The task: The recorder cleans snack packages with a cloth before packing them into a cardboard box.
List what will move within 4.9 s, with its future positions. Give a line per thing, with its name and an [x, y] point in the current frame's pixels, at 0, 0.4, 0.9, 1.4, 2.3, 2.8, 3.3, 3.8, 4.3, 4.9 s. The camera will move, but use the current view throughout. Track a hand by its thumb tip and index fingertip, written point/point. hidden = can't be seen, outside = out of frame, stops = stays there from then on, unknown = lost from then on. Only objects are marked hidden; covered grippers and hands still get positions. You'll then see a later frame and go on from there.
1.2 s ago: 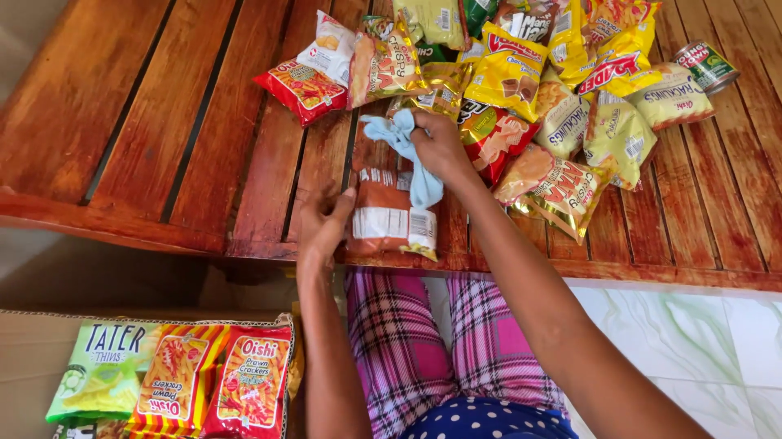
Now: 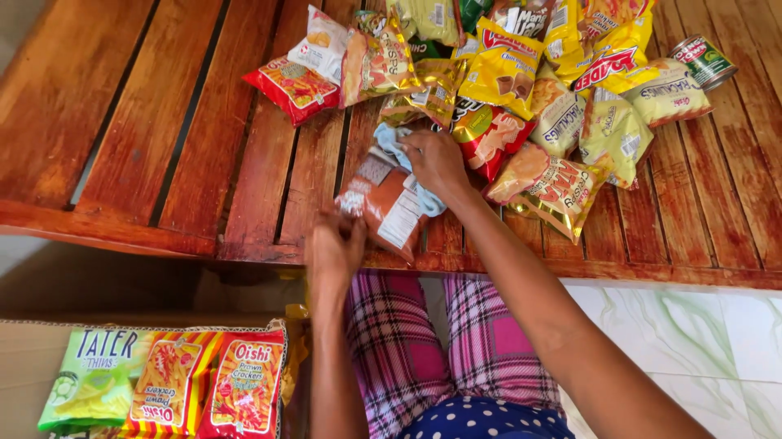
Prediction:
brown snack packet: [389, 201] [397, 197] [379, 207] [384, 207] [401, 175] [396, 198] [390, 173] [405, 178] [440, 191] [408, 169]
light blue cloth: [401, 156] [402, 124] [368, 143] [372, 162] [337, 175] [384, 151] [374, 173] [504, 89] [522, 112] [522, 112]
left hand: [360, 222]/[360, 227] [371, 171]/[341, 157] [348, 173]/[346, 177] [344, 182]/[338, 175] [353, 195]/[352, 198] [354, 176]/[355, 156] [338, 179]/[336, 156] [345, 169]/[344, 146] [383, 156]/[389, 153] [345, 159]/[350, 158]
right hand: [406, 146]/[398, 142] [411, 102]/[403, 88] [375, 135]/[363, 115] [378, 151]/[373, 145] [349, 179]/[343, 170] [388, 135]/[384, 130] [385, 183]/[379, 169] [522, 91]/[517, 72] [464, 125]/[459, 111] [492, 110]/[460, 118]

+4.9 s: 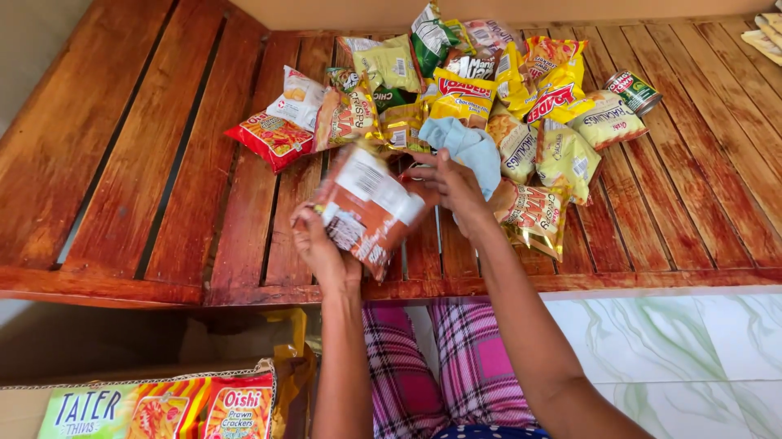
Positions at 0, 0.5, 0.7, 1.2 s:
brown snack packet: [371, 210] [385, 211] [391, 212] [396, 211]
left hand: [311, 206]/[317, 205] [334, 187]/[343, 190] [336, 183]/[341, 202] [332, 189]/[339, 207]
right hand: [439, 151]/[414, 159] [429, 160]/[420, 172] [439, 158]/[438, 170] [446, 157]/[436, 167]

